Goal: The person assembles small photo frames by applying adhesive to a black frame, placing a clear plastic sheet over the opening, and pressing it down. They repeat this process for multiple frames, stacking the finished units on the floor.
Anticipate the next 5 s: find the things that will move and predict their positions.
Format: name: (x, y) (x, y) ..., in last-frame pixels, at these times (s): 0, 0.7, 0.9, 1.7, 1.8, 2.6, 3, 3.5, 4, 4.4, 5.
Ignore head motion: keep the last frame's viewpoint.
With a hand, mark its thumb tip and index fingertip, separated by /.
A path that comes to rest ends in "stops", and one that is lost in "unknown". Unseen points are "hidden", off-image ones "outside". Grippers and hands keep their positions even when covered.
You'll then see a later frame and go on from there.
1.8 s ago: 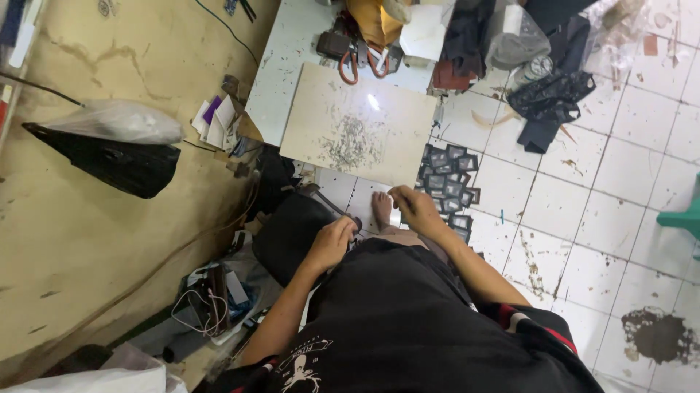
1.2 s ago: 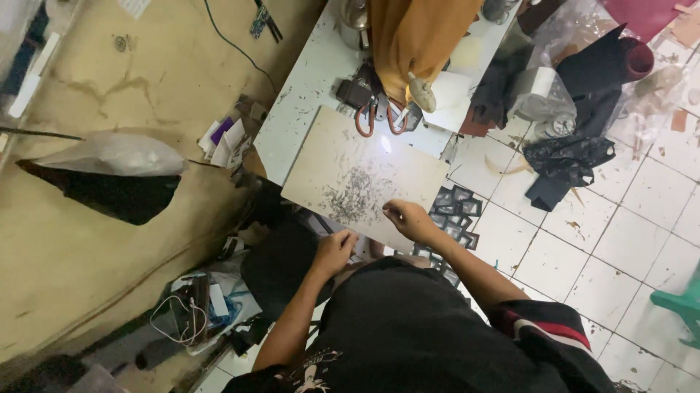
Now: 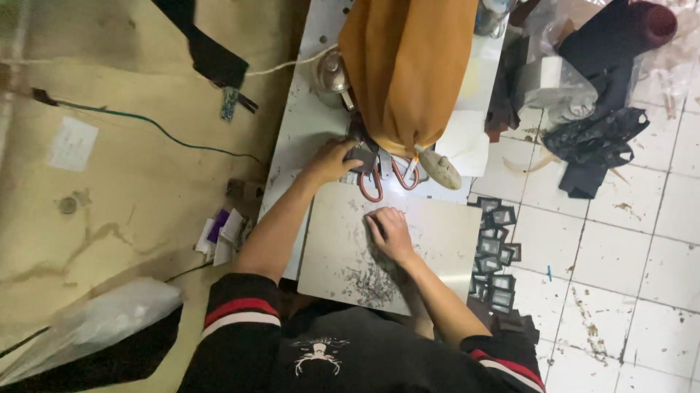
stack of dark rectangular pieces: (360, 157) (359, 165) (347, 165) (323, 252) (321, 254) (320, 249) (305, 186) (314, 162) stops
left hand: (361, 162)/(358, 144) (359, 173)/(352, 148) (349, 173)/(340, 148) (330, 262)/(325, 239) (327, 262)/(321, 240) (327, 250)/(326, 231) (319, 191)/(306, 175) (316, 149)/(314, 147) (297, 152)/(298, 140) (296, 164)/(289, 146) (299, 190)/(292, 171)
right hand: (368, 219)/(367, 215) (361, 216)/(363, 212) (361, 215)/(364, 211) (370, 257)/(362, 226) (358, 260)/(350, 225) (335, 263)/(329, 223) (365, 245)/(364, 230) (360, 253)/(361, 241) (362, 257)/(361, 247) stops

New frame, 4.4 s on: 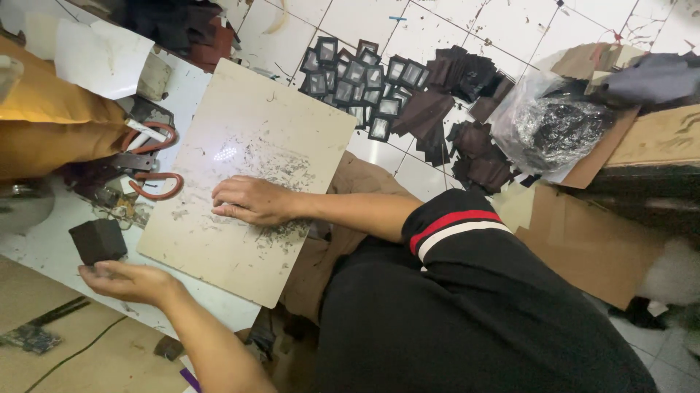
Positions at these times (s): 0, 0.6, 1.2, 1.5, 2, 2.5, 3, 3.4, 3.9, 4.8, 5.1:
left hand: (97, 268)/(77, 270) (126, 273)/(99, 276) (136, 268)/(106, 276) (140, 269)/(116, 273) (146, 268)/(123, 270) (150, 265)/(129, 267) (257, 241)/(242, 229) (310, 180)/(299, 161) (312, 184)/(302, 164) stops
right hand: (218, 213)/(216, 210) (224, 213)/(222, 208) (261, 220)/(251, 210) (288, 235)/(276, 217) (324, 226)/(305, 218) (321, 214)/(305, 215) (315, 217)/(303, 220) (327, 222)/(306, 223) (337, 224)/(311, 224) (332, 227)/(310, 226) (326, 228)/(307, 225)

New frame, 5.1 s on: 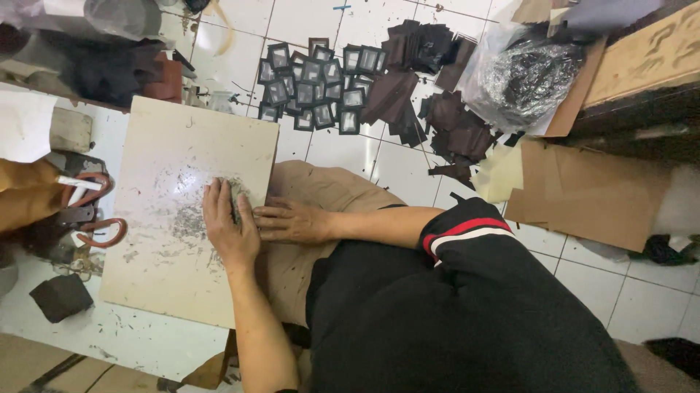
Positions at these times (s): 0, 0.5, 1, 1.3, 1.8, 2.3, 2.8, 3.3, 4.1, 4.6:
left hand: (243, 198)/(227, 183) (243, 198)/(228, 183) (242, 193)/(226, 178) (226, 193)/(223, 183) (190, 217)/(211, 226) (188, 203)/(191, 206) (172, 234)/(182, 211) (141, 255)/(149, 235) (126, 259)/(136, 232) (197, 239)/(138, 245)
right hand: (273, 235)/(253, 236) (276, 239)/(257, 238) (273, 228)/(259, 234) (266, 233)/(262, 229) (199, 210)/(217, 207) (180, 206)/(183, 208) (153, 233)/(166, 238) (131, 262)/(137, 265) (142, 242)/(131, 240) (140, 206)/(132, 206)

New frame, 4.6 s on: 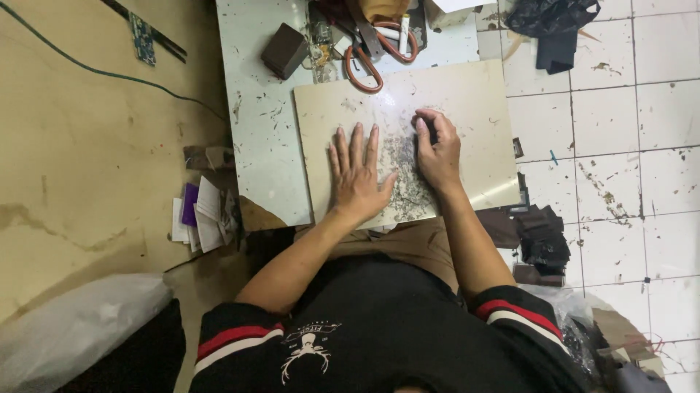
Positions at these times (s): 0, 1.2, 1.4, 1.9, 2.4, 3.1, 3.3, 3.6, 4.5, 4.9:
left hand: (395, 174)/(373, 124) (397, 186)/(383, 133) (408, 161)/(392, 111) (399, 185)/(387, 129) (406, 166)/(395, 117) (401, 176)/(393, 125) (394, 179)/(368, 113) (361, 169)/(381, 102) (402, 157)/(386, 120) (407, 157)/(402, 128)
right hand: (420, 120)/(416, 112) (424, 125)/(418, 119) (423, 125)/(417, 118) (424, 126)/(418, 119) (424, 126)/(418, 120) (423, 127)/(417, 120) (422, 126)/(417, 120) (420, 126)/(415, 120) (408, 157)/(411, 158) (421, 156)/(415, 163)

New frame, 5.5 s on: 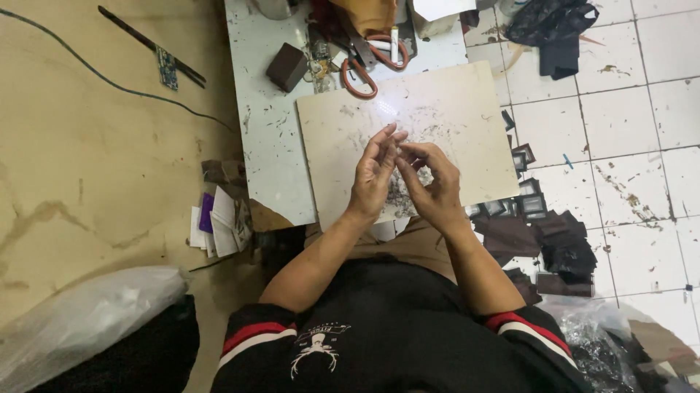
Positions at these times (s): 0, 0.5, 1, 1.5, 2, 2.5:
left hand: (393, 150)/(393, 123) (394, 156)/(395, 127) (395, 161)/(389, 131) (396, 157)/(395, 137) (368, 138)/(374, 147) (389, 150)/(376, 165)
right hand: (394, 158)/(399, 145) (396, 162)/(396, 157) (397, 165)/(398, 166) (401, 171)/(404, 170) (417, 151)/(424, 164) (418, 150)/(419, 157)

